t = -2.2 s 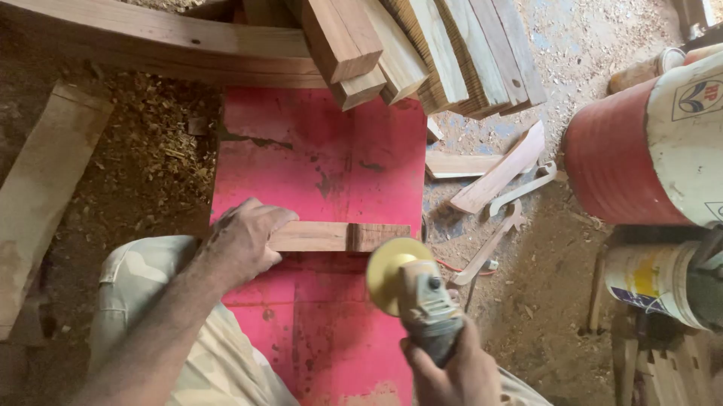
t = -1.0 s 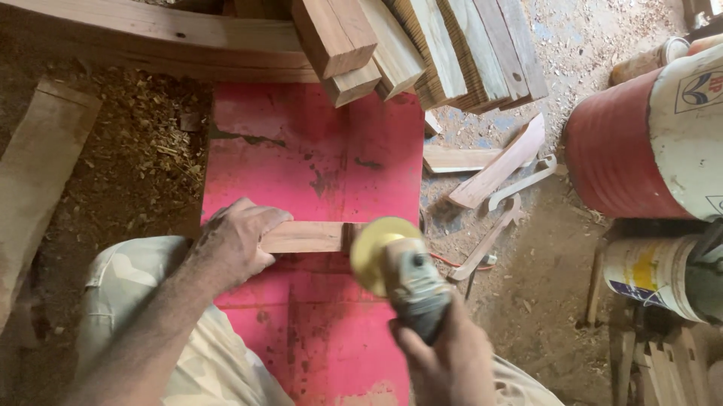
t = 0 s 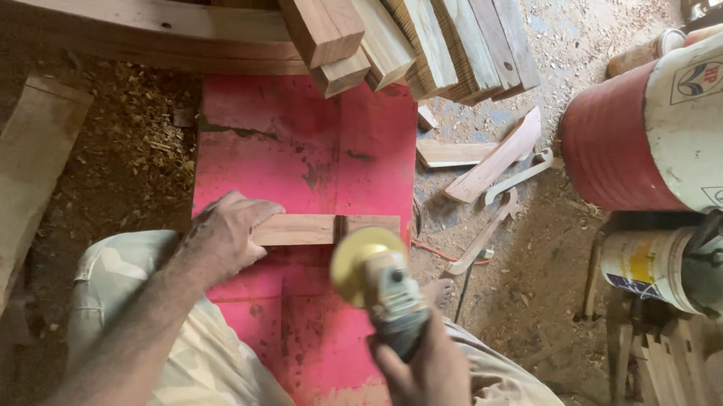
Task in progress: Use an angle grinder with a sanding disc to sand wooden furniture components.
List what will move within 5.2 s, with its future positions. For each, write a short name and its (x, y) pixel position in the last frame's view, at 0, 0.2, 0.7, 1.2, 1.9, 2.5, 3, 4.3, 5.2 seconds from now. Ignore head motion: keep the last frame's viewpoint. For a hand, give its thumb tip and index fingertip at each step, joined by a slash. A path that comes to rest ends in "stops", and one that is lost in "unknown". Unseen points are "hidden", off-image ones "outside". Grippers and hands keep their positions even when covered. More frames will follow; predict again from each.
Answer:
angle grinder with yellow sanding disc: (391, 299) (393, 301) (410, 303) (426, 286) (390, 272) (375, 287) (375, 296) (410, 272) (520, 305)
left hand: (258, 242)/(277, 208) (258, 240)/(278, 206) (260, 239)/(278, 208) (260, 236)/(277, 204) (263, 241)/(281, 206) (263, 242)/(280, 205) (261, 237)/(278, 201) (261, 239)/(279, 205) (369, 278)/(393, 222)
right hand: (371, 338)/(415, 294) (370, 342)/(416, 292) (389, 338)/(432, 305) (407, 317)/(447, 291) (376, 316)/(413, 268) (359, 329)/(399, 275) (362, 343)/(400, 290) (390, 306)/(431, 277) (499, 329)/(519, 322)

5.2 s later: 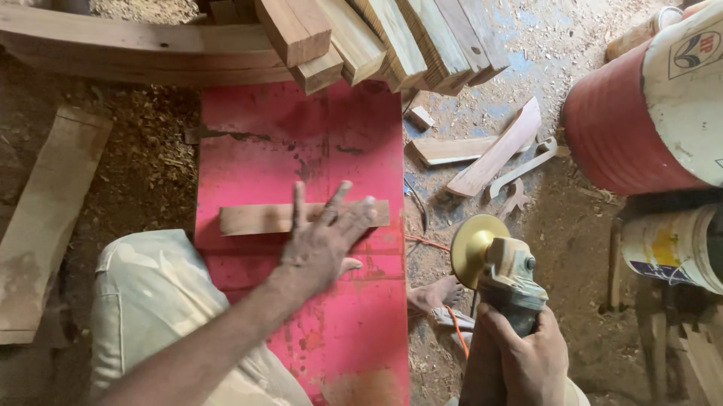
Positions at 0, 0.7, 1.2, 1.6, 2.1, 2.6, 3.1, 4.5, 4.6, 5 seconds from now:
angle grinder with yellow sanding disc: (508, 284) (438, 291) (371, 262) (365, 258) (384, 268) (375, 262) (374, 260) (381, 256) (386, 258) (378, 255)
curved notched wooden furniture leg: (305, 218) (254, 204) (241, 205) (232, 203) (217, 207) (214, 209) (213, 218) (215, 224) (212, 219) (220, 228)
left hand: (361, 269)/(378, 212) (252, 241)/(236, 173) (253, 246)/(244, 175) (244, 245)/(235, 175) (219, 243)/(204, 180) (221, 247)/(207, 183) (222, 257)/(207, 191) (224, 264)/(210, 198) (217, 257)/(202, 192) (231, 267)/(219, 201)
right hand: (488, 309)/(511, 302) (409, 332)/(460, 290) (345, 308)/(400, 253) (346, 305)/(397, 255) (363, 310)/(404, 272) (357, 305)/(393, 273) (354, 307)/(398, 266) (366, 297)/(387, 259) (371, 297)/(390, 267) (356, 299)/(393, 255)

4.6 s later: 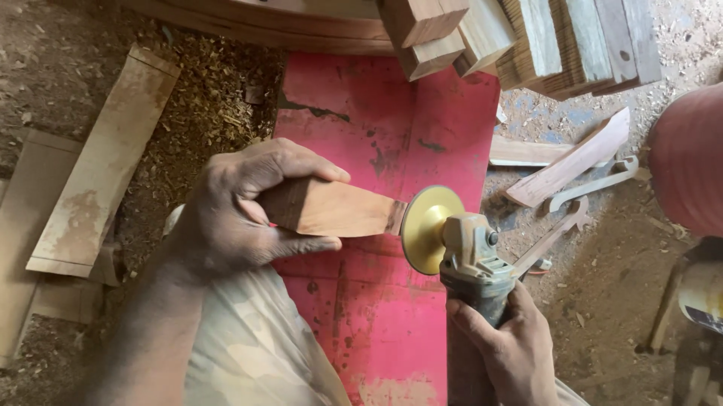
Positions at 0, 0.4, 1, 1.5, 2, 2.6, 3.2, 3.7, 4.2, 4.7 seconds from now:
angle grinder with yellow sanding disc: (474, 266) (474, 264) (480, 262) (495, 268) (491, 269) (484, 270) (492, 279) (496, 286) (494, 290) (486, 293)
curved notched wooden furniture leg: (339, 210) (348, 221) (341, 220) (355, 219) (372, 227) stops
left hand: (337, 251)/(333, 178) (354, 266)/(353, 192) (343, 261)/(338, 191) (351, 260)/(345, 195) (373, 273)/(376, 201) (379, 274)/(379, 199) (374, 271)/(371, 199) (374, 276)/(369, 199) (375, 268)/(369, 195) (376, 268)/(369, 198)
right hand: (456, 306)/(474, 275) (447, 308)/(487, 266) (461, 306)/(481, 271) (477, 308)/(495, 272) (467, 315)/(514, 270) (463, 321)/(514, 267) (465, 320)/(507, 276) (478, 332)/(503, 287) (473, 333)/(504, 288) (462, 339)/(503, 287)

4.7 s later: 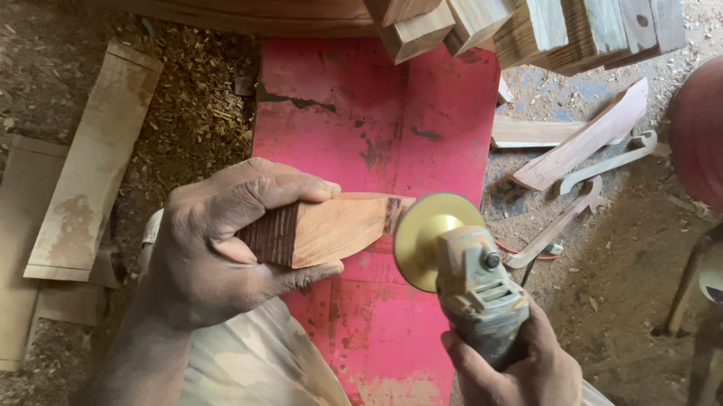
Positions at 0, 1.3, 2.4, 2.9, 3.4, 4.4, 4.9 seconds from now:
angle grinder with yellow sanding disc: (477, 286) (489, 284) (473, 269) (468, 265) (466, 263) (462, 258) (460, 254)
curved notched wooden furniture leg: (332, 229) (334, 234) (327, 245) (319, 242) (314, 239) (309, 230) (306, 229)
left hand: (338, 275)/(325, 197) (341, 282)/(331, 204) (322, 296)/(328, 218) (314, 295)/(316, 218) (316, 293)/(311, 217) (303, 284)/(289, 207) (297, 281)/(281, 204)
right hand: (449, 336)/(495, 279) (462, 335)/(511, 280) (450, 324)/(506, 264) (446, 319)/(493, 258) (445, 314)/(488, 258) (445, 311)/(468, 262) (443, 312)/(465, 257)

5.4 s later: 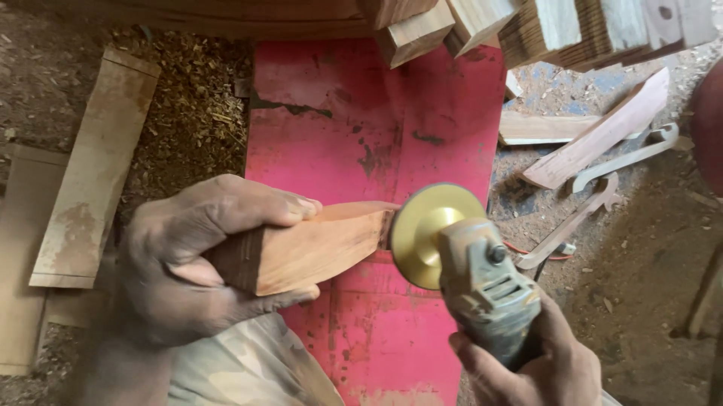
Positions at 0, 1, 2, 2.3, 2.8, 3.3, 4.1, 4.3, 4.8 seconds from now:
angle grinder with yellow sanding disc: (485, 282) (488, 287) (543, 310) (567, 319) (564, 319) (559, 320) (425, 320) (416, 315) (415, 301)
curved notched wooden furniture leg: (310, 245) (308, 238) (297, 214) (297, 223) (332, 199) (327, 193) (282, 260) (274, 262) (272, 261)
left hand: (311, 304)/(297, 221) (300, 294)/(283, 209) (191, 212)/(200, 187) (208, 195)/(197, 201) (282, 224)/(282, 142) (290, 227)/(290, 127) (221, 278)/(237, 245) stops
right hand: (462, 342)/(498, 277) (467, 343)/(492, 285) (524, 359)/(546, 311) (542, 364)/(561, 313) (537, 364)/(563, 316) (535, 369)/(567, 324) (406, 382)/(474, 304) (401, 377)/(457, 300) (389, 358)/(454, 284)

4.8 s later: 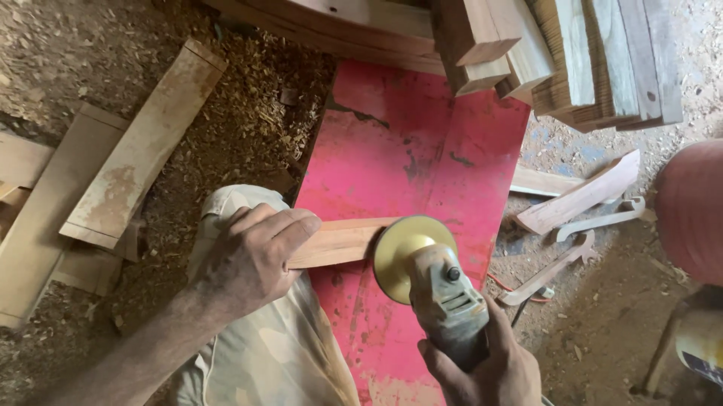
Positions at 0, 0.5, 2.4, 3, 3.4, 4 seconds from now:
angle grinder with yellow sanding disc: (444, 297) (443, 300) hidden hidden (518, 325) (494, 309)
curved notched wooden furniture leg: (338, 241) (337, 239) (468, 210) (421, 242) (394, 239) (375, 219)
left hand: (287, 249)/(311, 219) (288, 248)/(309, 215) (478, 215)/(465, 150) (383, 231)/(380, 173) (382, 268)/(363, 197) (364, 247)/(348, 179)

